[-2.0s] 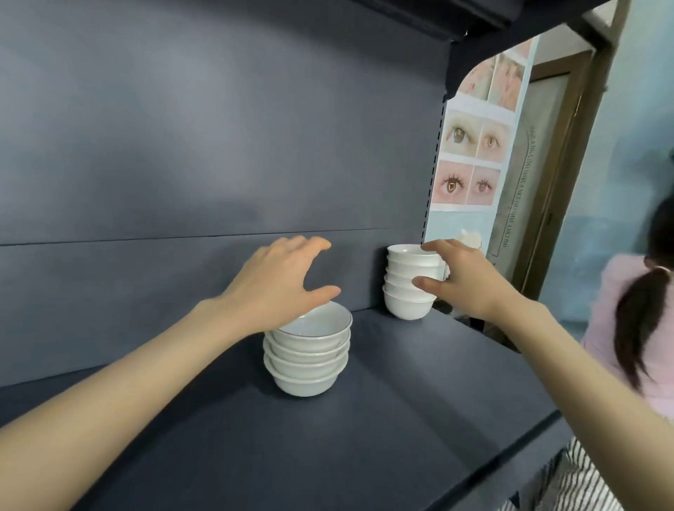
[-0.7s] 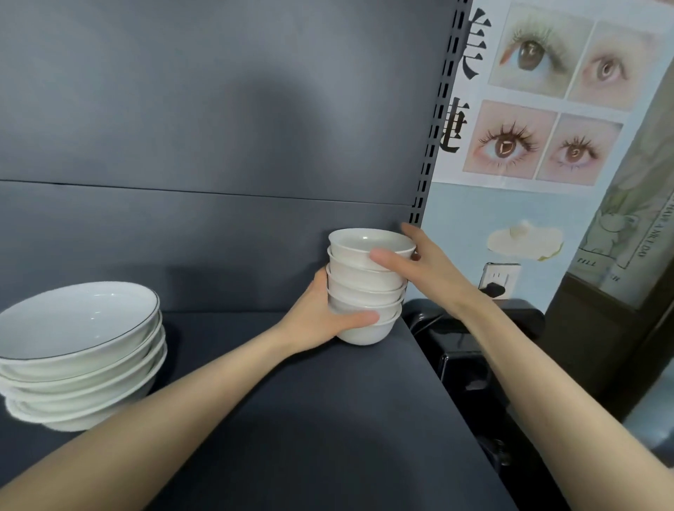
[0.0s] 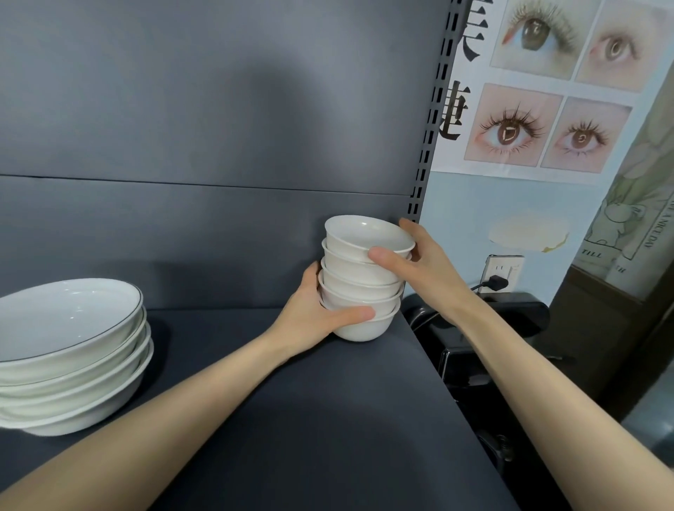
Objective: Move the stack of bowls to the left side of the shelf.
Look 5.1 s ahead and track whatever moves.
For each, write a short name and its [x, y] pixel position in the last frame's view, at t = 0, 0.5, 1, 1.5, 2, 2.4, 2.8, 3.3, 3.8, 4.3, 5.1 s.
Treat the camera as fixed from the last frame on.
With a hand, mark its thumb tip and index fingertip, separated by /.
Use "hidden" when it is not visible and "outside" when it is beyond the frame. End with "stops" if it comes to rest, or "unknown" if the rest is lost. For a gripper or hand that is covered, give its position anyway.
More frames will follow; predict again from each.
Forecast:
stack of five white flared bowls: [364, 278] [364, 278] [365, 278] [364, 280] [287, 291] hidden hidden hidden hidden hidden hidden
left hand: [375, 316]/[338, 260] [372, 314]/[342, 269] [373, 326]/[340, 266] [361, 336]/[349, 288] [303, 404]/[258, 288] unknown
right hand: [371, 250]/[392, 217] [367, 280]/[381, 237] [367, 275]/[377, 233] [364, 275]/[373, 236] [262, 284]/[303, 200] unknown

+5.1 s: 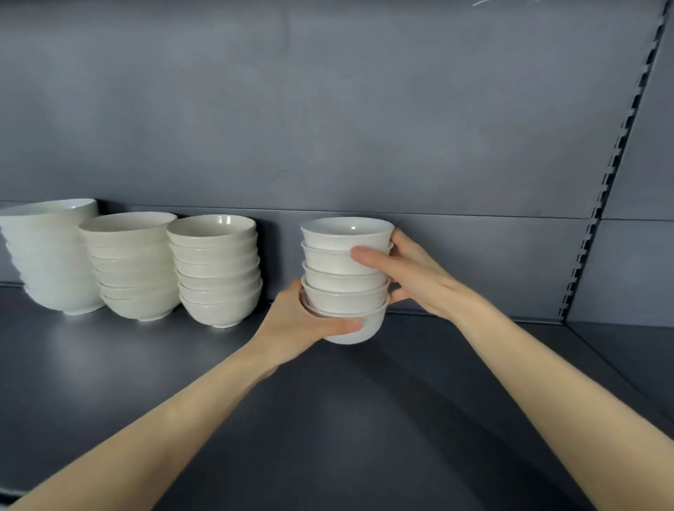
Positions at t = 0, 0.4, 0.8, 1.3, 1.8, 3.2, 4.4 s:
stack of five white flared bowls: [347, 279] [296, 292] [286, 283] [286, 282] [286, 278] [290, 276] [271, 284]
left hand: [363, 328]/[336, 281] [310, 338]/[306, 293] [300, 331]/[295, 286] [296, 325]/[285, 291] [288, 318]/[281, 287] [288, 309]/[277, 276] [270, 297]/[271, 267]
right hand: [351, 250]/[358, 231] [299, 270]/[322, 249] [290, 270]/[314, 247] [294, 279]/[320, 247] [301, 274]/[325, 244] [307, 271]/[329, 243] [344, 285]/[369, 247]

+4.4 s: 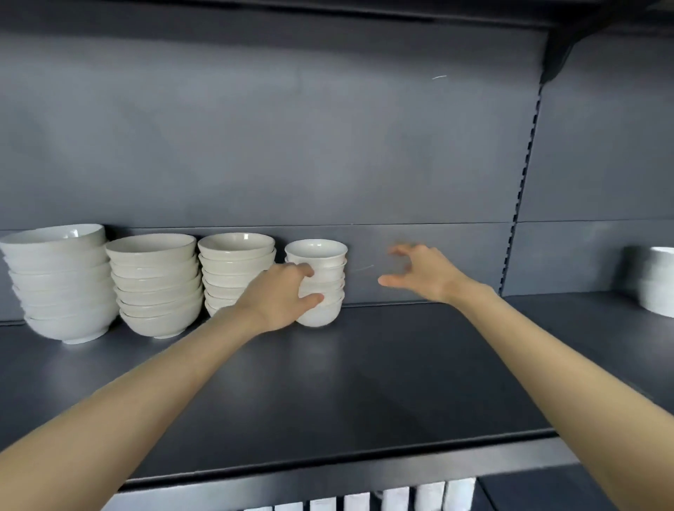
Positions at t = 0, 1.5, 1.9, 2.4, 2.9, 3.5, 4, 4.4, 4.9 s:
stack of three deep white bowls: [659, 280] [659, 280] [659, 280] [659, 280] [659, 285] [668, 285] [671, 279] [625, 288] [506, 299]
left hand: [321, 292]/[311, 270] outside outside outside/[671, 249] outside/[666, 271] outside outside outside/[668, 284] [568, 327]/[536, 297]
right hand: [378, 277]/[386, 248] outside outside outside outside outside outside outside [580, 276]/[554, 247]

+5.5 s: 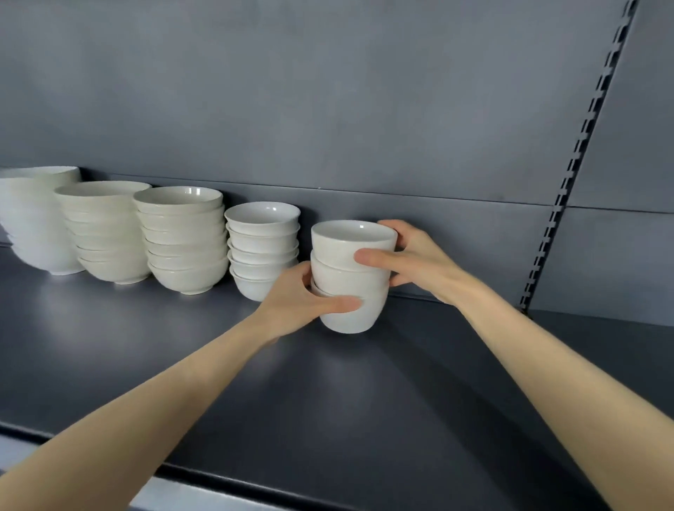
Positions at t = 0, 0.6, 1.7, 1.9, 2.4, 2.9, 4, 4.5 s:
stack of three deep white bowls: [352, 276] [317, 279] [324, 266] [323, 265] [325, 264] [324, 263] [308, 258] [308, 258]
left hand: [359, 304]/[345, 270] [320, 310]/[325, 275] [321, 291]/[314, 265] [320, 288]/[316, 263] [320, 285]/[313, 254] [319, 284]/[311, 253] [322, 283]/[323, 248] [487, 266]/[495, 177]
right hand: [356, 252]/[367, 223] [323, 262]/[340, 232] [341, 261]/[364, 230] [342, 261]/[364, 230] [343, 260]/[366, 229] [343, 259]/[367, 229] [397, 284]/[420, 247] [633, 290]/[658, 215]

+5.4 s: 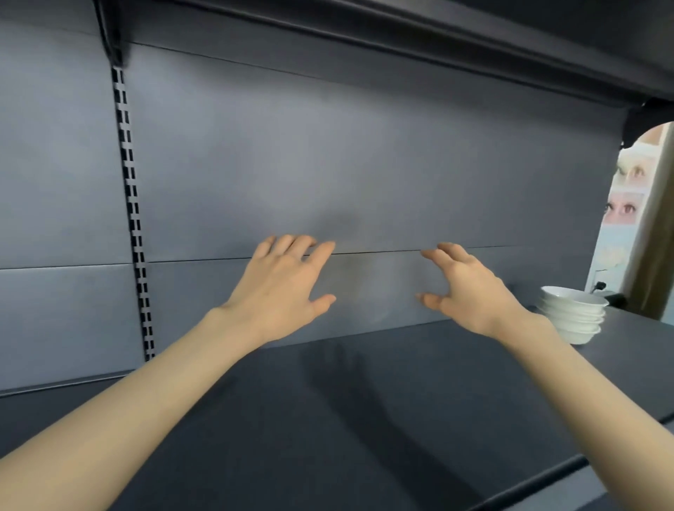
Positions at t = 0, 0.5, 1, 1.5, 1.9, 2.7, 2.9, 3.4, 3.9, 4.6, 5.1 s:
stack of four shallow dark-rimmed bowls: [573, 314] [573, 314] [573, 314] [573, 314] [565, 313] [565, 314] [560, 315] [567, 314] [564, 313] [538, 299] [439, 381]
left hand: [339, 289]/[334, 233] [464, 276]/[454, 238] [558, 293]/[536, 259] [586, 326]/[541, 290] [595, 320]/[549, 296] [591, 318]/[556, 296] [598, 329]/[549, 300] [595, 334]/[593, 297] [593, 333]/[579, 299] [569, 324]/[545, 285] [488, 436]/[434, 359]
right hand: [416, 290]/[423, 246] [520, 272]/[523, 239] [583, 284]/[578, 257] [591, 295]/[580, 269] [595, 306]/[562, 275] [598, 303]/[561, 274] [589, 310]/[563, 276] [603, 309]/[562, 288] [599, 304]/[567, 286] [582, 293]/[535, 266] [505, 368]/[430, 314]

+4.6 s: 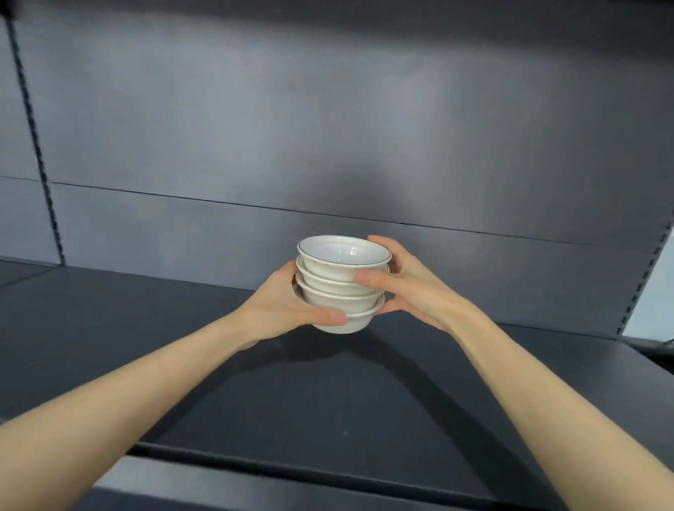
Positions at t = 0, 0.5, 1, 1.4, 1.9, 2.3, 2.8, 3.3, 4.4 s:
stack of four shallow dark-rimmed bowls: [342, 283] outside outside outside outside outside outside outside outside
left hand: [343, 320]/[337, 263] outside outside outside outside outside outside outside outside
right hand: [349, 278]/[358, 241] outside outside outside outside outside outside outside outside

